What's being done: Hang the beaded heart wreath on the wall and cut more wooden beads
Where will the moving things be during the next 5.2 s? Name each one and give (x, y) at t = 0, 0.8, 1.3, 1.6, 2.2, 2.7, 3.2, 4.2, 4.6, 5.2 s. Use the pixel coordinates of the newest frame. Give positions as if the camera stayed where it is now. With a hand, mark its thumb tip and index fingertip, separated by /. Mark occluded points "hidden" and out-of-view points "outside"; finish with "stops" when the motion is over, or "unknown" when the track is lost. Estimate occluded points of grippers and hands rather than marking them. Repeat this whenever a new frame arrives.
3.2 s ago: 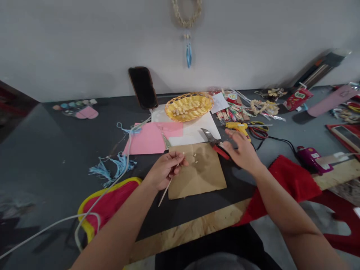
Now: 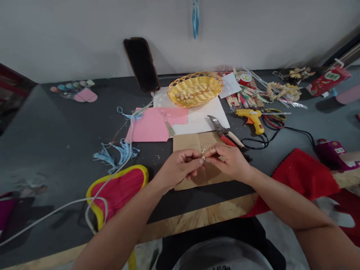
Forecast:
thin wooden stick: (188, 169) (192, 167) hidden hidden hidden hidden hidden hidden hidden (183, 159)
small wooden bead: (204, 158) (205, 160) (204, 161) (205, 160) (205, 159) (204, 157) (204, 156) (204, 156) (204, 156) (203, 151)
left hand: (207, 161)/(203, 163) (208, 163)/(206, 166) (205, 164)/(205, 170) (205, 164)/(207, 165) (206, 161)/(203, 163) (206, 160)/(201, 165) (204, 159)/(201, 165) (206, 159)/(203, 163) (205, 159)/(203, 164) (196, 150)/(194, 154)
right hand: (206, 159)/(205, 160) (207, 161)/(205, 161) (206, 162)/(206, 163) (207, 160)/(208, 162) (205, 158)/(208, 160) (205, 156)/(208, 160) (205, 160)/(205, 159) (204, 158)/(204, 158) (204, 158)/(204, 158) (212, 152)/(207, 155)

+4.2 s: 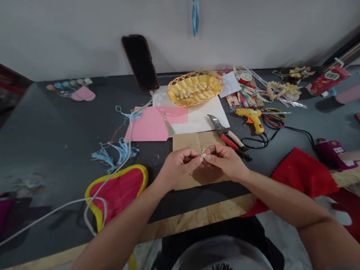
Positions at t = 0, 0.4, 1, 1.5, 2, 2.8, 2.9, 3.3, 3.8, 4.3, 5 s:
thin wooden stick: hidden hidden (183, 158) (182, 156) (172, 150) (169, 148) (169, 148) (170, 148) (172, 150) stops
red-handled pruning shears: (225, 133) (225, 133) (225, 133) (224, 134) (226, 122) (205, 148) (206, 148) (206, 149) stops
left hand: (206, 159)/(203, 163) (205, 159)/(203, 164) (195, 149)/(193, 154) (195, 148)/(194, 152) (184, 139)/(182, 146) (178, 139)/(179, 143) (180, 139)/(179, 143) (180, 140)/(180, 144) (181, 142)/(184, 148) (182, 141)/(180, 149) (185, 142)/(182, 145)
right hand: (204, 157)/(204, 157) (204, 158)/(204, 158) (212, 151)/(207, 154) (227, 146)/(231, 141) (227, 142)/(227, 136) (226, 160)/(210, 153) (225, 159)/(210, 153) (225, 160)/(211, 155) (219, 163)/(204, 148) (218, 161)/(204, 148) (221, 159)/(206, 146)

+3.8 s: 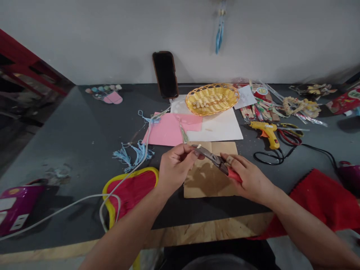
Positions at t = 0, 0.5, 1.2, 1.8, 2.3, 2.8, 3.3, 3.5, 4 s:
thin wooden stick: (189, 157) (188, 158) (190, 157) (185, 170) (189, 162) (184, 175) (187, 174) (190, 164) (186, 172)
left hand: (198, 150)/(200, 156) (200, 150)/(196, 157) (203, 151)/(198, 153) (203, 157)/(195, 159) (203, 150)/(198, 153) (204, 157)/(196, 157) (206, 153)/(197, 156) (203, 150)/(198, 154) (204, 157)/(198, 158)

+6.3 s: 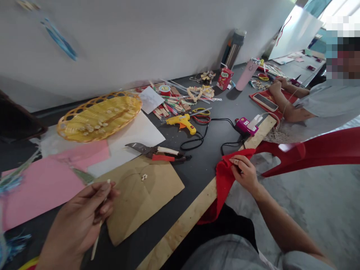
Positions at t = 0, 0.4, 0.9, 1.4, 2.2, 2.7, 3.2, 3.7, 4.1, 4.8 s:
thin wooden stick: (100, 222) (101, 222) (99, 223) (110, 201) (181, 186) (184, 182) (186, 184) (188, 176) (206, 169) (201, 171)
red cloth: (226, 178) (261, 162) (240, 165) (228, 165) (226, 165) (227, 170) (228, 170) (228, 170) (216, 165) (227, 170)
left hand: (119, 186)/(114, 186) (119, 187)/(115, 187) (119, 189)/(112, 188) (143, 196)/(137, 193) (217, 173)/(211, 168) (214, 168)/(213, 166) (214, 169)/(213, 166) (223, 164)/(220, 157) (233, 163)/(236, 159) (229, 161)/(227, 156)
right hand: (234, 165)/(229, 162) (278, 148)/(281, 151) (242, 160)/(242, 158) (203, 174)/(194, 169) (243, 150)/(239, 149) (245, 154)/(248, 159) (246, 155)/(246, 157) (246, 155)/(244, 156) (247, 159)/(246, 159) (243, 155)/(243, 159)

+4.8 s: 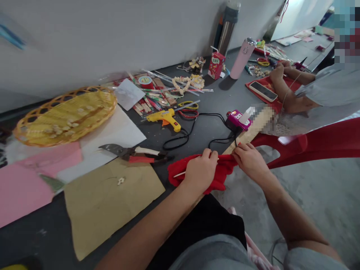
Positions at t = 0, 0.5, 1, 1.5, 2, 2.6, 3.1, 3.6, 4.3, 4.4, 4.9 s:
thin wooden stick: (184, 173) (206, 152) (186, 172) (166, 190) outside (66, 245) (51, 246) (41, 257) (42, 251) (42, 250) (21, 260)
red-handled pruning shears: (132, 154) (132, 154) (132, 154) (132, 154) (132, 154) (132, 154) (129, 155) (121, 137) (113, 124) (108, 137) (130, 138)
red cloth: (214, 171) (213, 170) (208, 156) (202, 161) (189, 166) stops
left hand: (215, 161)/(215, 155) (209, 153)/(211, 152) unknown
right hand: (233, 153)/(233, 158) (228, 145)/(229, 150) (208, 117)/(207, 120) (172, 92)/(176, 98) (113, 170)/(117, 171) (117, 178)/(119, 179) (136, 168)/(140, 160) (117, 150)/(125, 148) (108, 146)/(114, 137) (108, 160)/(110, 148) (127, 163)/(129, 159)

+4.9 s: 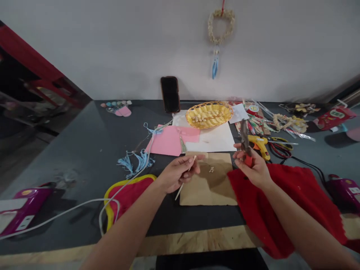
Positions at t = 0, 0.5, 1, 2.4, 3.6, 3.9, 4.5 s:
thin wooden stick: (185, 178) (192, 166) (196, 174) (195, 171) stops
red-handled pruning shears: (245, 146) (222, 164) (220, 163) (219, 171) (219, 172) (218, 172) (219, 176)
left hand: (197, 159)/(203, 159) (200, 160)/(197, 158) (204, 156)/(199, 155) (205, 162)/(201, 164) (203, 163)/(203, 165) (203, 163)/(202, 167) (204, 165)/(204, 171)
right hand: (236, 162)/(239, 160) (232, 172)/(226, 171) (229, 171)/(225, 170) (228, 180)/(223, 180) (228, 181)/(222, 179) (228, 181)/(221, 179) (229, 183)/(216, 168)

